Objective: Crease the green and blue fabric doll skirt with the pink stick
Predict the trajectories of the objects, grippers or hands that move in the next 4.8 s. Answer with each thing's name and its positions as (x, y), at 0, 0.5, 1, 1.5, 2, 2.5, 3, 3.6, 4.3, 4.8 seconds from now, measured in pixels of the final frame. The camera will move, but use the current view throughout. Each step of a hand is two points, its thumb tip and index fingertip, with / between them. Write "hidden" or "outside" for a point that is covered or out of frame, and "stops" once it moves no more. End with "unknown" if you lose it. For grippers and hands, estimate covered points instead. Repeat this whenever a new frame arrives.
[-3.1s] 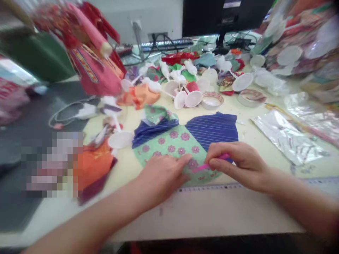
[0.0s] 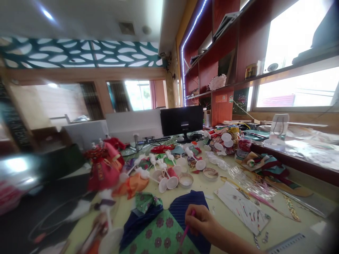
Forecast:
pink stick: (187, 227) (187, 228) (187, 217) (186, 215) (187, 206) (168, 219) (163, 228) (171, 217) stops
right hand: (183, 218)/(189, 223) (183, 218)/(189, 225) (185, 213)/(185, 219) (187, 212)/(185, 217) (189, 211)/(184, 211) (173, 238)/(166, 236) (165, 243)/(162, 247) (174, 230)/(170, 233) stops

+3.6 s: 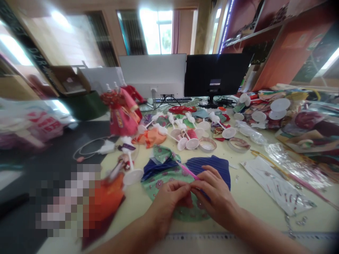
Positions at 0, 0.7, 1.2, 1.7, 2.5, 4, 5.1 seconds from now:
left hand: (192, 185)/(194, 191) (192, 187)/(195, 190) (193, 188)/(194, 193) (193, 188)/(193, 193) (192, 191)/(192, 196) (192, 189)/(194, 188) (190, 188)/(195, 182)

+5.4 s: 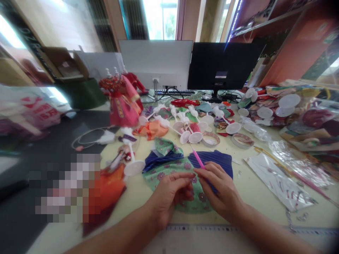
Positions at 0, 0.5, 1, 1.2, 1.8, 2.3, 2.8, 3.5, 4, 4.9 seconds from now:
pink stick: (201, 164) (205, 167) (221, 170) (220, 174) (216, 177) (216, 178) (216, 178) (220, 168) (226, 205) (218, 219)
left hand: (191, 180)/(195, 175) (190, 178)/(193, 173) (188, 174)/(191, 169) (188, 175)/(190, 169) (188, 177)/(191, 173) (189, 178)/(191, 174) (189, 178)/(192, 173) (184, 178)/(189, 176) (183, 178)/(187, 178) (185, 201)/(195, 205)
right hand: (202, 180)/(193, 172) (209, 174)/(199, 166) (230, 173)/(222, 171) (228, 177)/(222, 177) (222, 180)/(217, 179) (222, 181)/(215, 180) (222, 181)/(216, 179) (229, 171)/(223, 170) (233, 208)/(222, 208) (226, 221)/(216, 226)

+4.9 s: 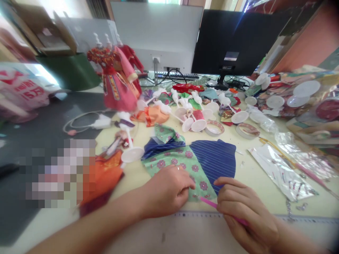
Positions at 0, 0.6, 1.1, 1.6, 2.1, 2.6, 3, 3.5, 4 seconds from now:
pink stick: (222, 210) (221, 210) (222, 210) (233, 202) (231, 196) (228, 185) stops
left hand: (187, 189)/(196, 194) (185, 195)/(190, 199) (188, 198)/(191, 201) (190, 201)/(190, 205) (185, 201)/(188, 204) (199, 184)/(200, 180) (198, 181)/(199, 179) (197, 184)/(199, 181) (202, 185)/(198, 179)
right hand: (231, 212)/(221, 217) (228, 211)/(218, 217) (228, 211)/(217, 216) (240, 202)/(230, 206) (239, 197)/(228, 198) (236, 193)/(224, 190) stops

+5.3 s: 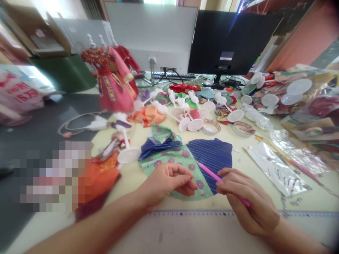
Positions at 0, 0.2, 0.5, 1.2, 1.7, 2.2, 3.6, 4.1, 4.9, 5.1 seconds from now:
pink stick: (224, 184) (224, 184) (224, 185) (225, 188) (226, 189) (227, 190) (205, 181) stops
tiny silver ornament: hidden hidden hidden hidden (190, 193) hidden hidden (200, 184) (200, 184) hidden
left hand: (195, 177)/(194, 180) (196, 177)/(194, 179) (196, 178)/(194, 179) (193, 173)/(190, 177) (191, 174)/(189, 176) (192, 175)/(190, 175) (199, 193)/(201, 197) (195, 195)/(201, 197) (198, 193)/(203, 192) (197, 194)/(204, 190)
right hand: (231, 191)/(219, 188) (232, 191)/(219, 189) (231, 192)/(219, 189) (232, 195)/(220, 190) (234, 197)/(220, 193) (234, 198)/(222, 195) (208, 192)/(198, 185) (205, 190)/(200, 192) stops

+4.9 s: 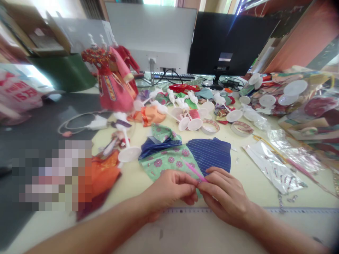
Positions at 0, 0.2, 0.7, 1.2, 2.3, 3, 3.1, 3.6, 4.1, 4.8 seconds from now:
pink stick: (203, 179) (204, 178) (203, 176) (204, 179) (204, 179) (207, 177) (207, 177) (207, 177) (205, 175) (209, 172)
left hand: (198, 191)/(203, 190) (197, 191)/(203, 188) (198, 189)/(202, 186) (198, 189)/(205, 185) (199, 190)/(200, 195) (198, 181)/(199, 184) (199, 182)/(199, 186) (201, 184)/(201, 187) (202, 183)/(200, 187) (198, 178)/(198, 181)
right hand: (207, 187)/(199, 189) (204, 186)/(200, 188) (203, 185)/(199, 184) (205, 185)/(200, 188) (204, 187)/(202, 192) (206, 185)/(204, 189) (206, 185)/(203, 188) (205, 186)/(200, 185) (205, 185)/(197, 182) (213, 182)/(203, 174)

